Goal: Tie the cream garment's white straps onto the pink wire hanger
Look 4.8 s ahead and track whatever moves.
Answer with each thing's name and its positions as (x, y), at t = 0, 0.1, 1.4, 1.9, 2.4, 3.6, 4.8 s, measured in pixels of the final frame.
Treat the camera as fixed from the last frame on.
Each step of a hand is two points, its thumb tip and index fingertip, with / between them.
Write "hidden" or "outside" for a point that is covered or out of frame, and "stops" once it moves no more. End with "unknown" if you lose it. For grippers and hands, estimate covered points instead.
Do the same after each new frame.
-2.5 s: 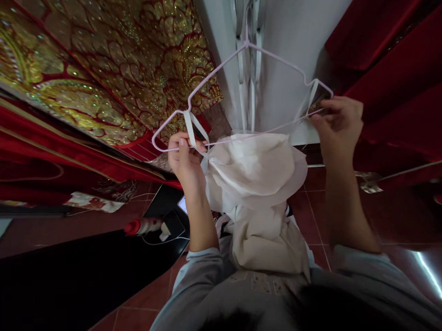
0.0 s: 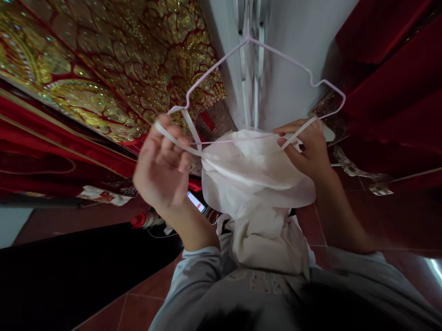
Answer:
pink wire hanger: (250, 95) (253, 94) (235, 97) (247, 95) (250, 95) (254, 93) (239, 99)
cream garment with white straps: (258, 190) (258, 188) (258, 195) (259, 192) (256, 189) (255, 191) (238, 202)
left hand: (154, 133)/(168, 123) (116, 129)/(126, 111) (179, 127)/(184, 137) (187, 134)/(192, 136) (178, 132)/(157, 117) (160, 132)/(164, 143) (170, 143)/(179, 133)
right hand: (279, 140)/(274, 136) (280, 140)/(274, 136) (295, 115)/(303, 113) (271, 147)/(263, 140) (271, 144)/(266, 138) (274, 143)/(270, 139) (259, 146)/(261, 148)

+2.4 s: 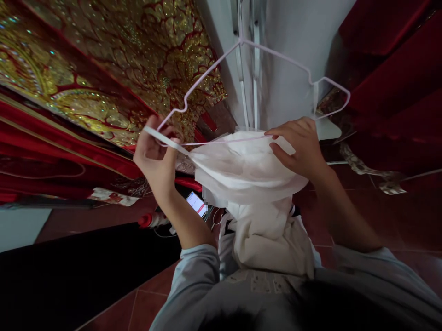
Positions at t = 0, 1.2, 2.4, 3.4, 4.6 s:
pink wire hanger: (247, 95) (251, 93) (235, 100) (254, 96) (251, 94)
cream garment with white straps: (256, 190) (255, 192) (237, 203) (260, 192) (255, 195)
left hand: (176, 136)/(156, 122) (160, 135)/(164, 146) (168, 147)/(178, 136) (184, 131)/(194, 139) (183, 115)/(170, 113)
right hand: (271, 143)/(265, 138) (274, 143)/(269, 138) (258, 146)/(260, 148) unknown

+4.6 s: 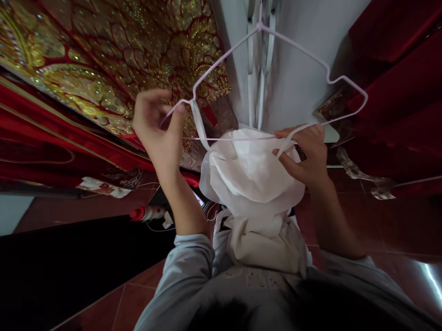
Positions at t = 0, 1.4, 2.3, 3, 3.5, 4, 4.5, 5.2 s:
pink wire hanger: (261, 88) (267, 85) (269, 85) (262, 87) (266, 83) (271, 84) stops
left hand: (187, 104)/(173, 100) (213, 141)/(213, 138) (134, 134)/(142, 126) (198, 128)/(205, 136) (201, 128)/(207, 136) (206, 131)/(208, 137) (162, 135)/(169, 127) (188, 109)/(188, 118)

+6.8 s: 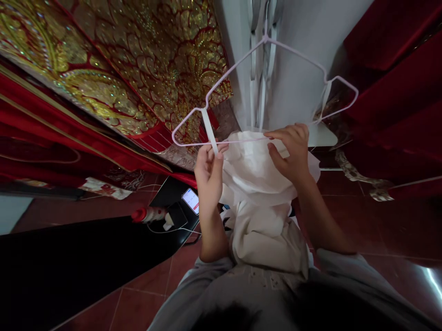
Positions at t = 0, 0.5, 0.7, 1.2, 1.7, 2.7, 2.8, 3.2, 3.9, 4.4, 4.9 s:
cream garment with white straps: (265, 191) (263, 190) (262, 191) (256, 193) (262, 193) (263, 193) (265, 193) (263, 193) (255, 193) (256, 193) (257, 190)
left hand: (223, 150)/(220, 144) (175, 135)/(186, 128) (134, 132)/(151, 109) (192, 132)/(194, 125) (213, 125)/(221, 137) (215, 130)/(218, 137) (218, 132)/(221, 137) (213, 131)/(215, 137) (187, 140)/(183, 135) (172, 135)/(169, 126) (159, 135)/(125, 122)
right hand: (269, 144)/(263, 138) (265, 146)/(259, 137) (265, 147)/(259, 139) (261, 152)/(256, 139) (302, 134)/(333, 107) (312, 134)/(304, 103) unknown

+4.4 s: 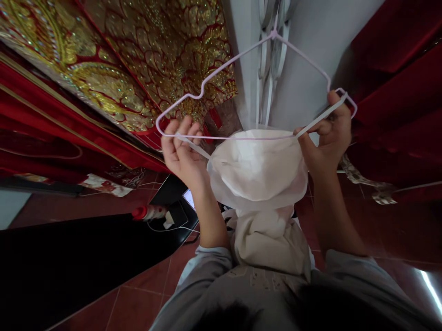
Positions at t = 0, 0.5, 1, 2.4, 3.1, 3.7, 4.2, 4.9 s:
pink wire hanger: (265, 92) (267, 91) (266, 92) (269, 91) (273, 93) (270, 91) (273, 92) (278, 93)
cream garment with white straps: (261, 193) (263, 190) (264, 191) (269, 191) (270, 192) (263, 190) (261, 190) (255, 191)
left hand: (178, 133)/(174, 124) (165, 132)/(131, 118) (200, 107)/(174, 78) (211, 123)/(216, 127) (237, 143)/(241, 148) (190, 130)/(205, 146) (198, 131)/(184, 137) (143, 136)/(154, 140)
right hand: (297, 132)/(328, 94) (299, 131)/(332, 95) (293, 135)/(321, 99) (335, 103)/(344, 82) (274, 147)/(269, 139) (269, 150)/(262, 137) (271, 149)/(265, 138) (275, 145)/(271, 142)

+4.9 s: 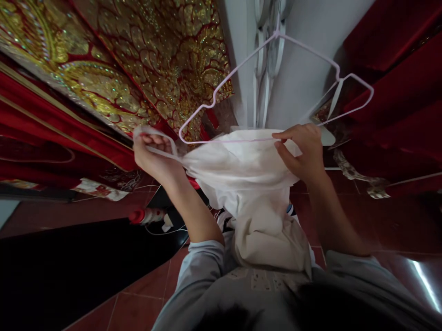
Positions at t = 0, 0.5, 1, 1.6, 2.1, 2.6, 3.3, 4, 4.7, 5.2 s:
pink wire hanger: (276, 92) (275, 89) (272, 89) (272, 90) (264, 91) (267, 91) (267, 91) (256, 88) (261, 91) (269, 92)
cream garment with white straps: (256, 190) (259, 193) (265, 192) (269, 185) (272, 192) (264, 193) (261, 193) (263, 193) (273, 193) (273, 191)
left hand: (141, 137)/(152, 141) (191, 131)/(183, 124) (203, 123)/(213, 130) (203, 124)/(213, 131) (204, 125)/(209, 130) (198, 129)/(178, 111) unknown
right hand: (275, 144)/(270, 141) (271, 148)/(265, 134) (310, 125)/(322, 105) (369, 86)/(404, 63) (281, 145)/(280, 127) (284, 143)/(287, 115) (274, 146)/(275, 136) (281, 142)/(290, 114) (306, 102)/(315, 86) (270, 145)/(264, 137)

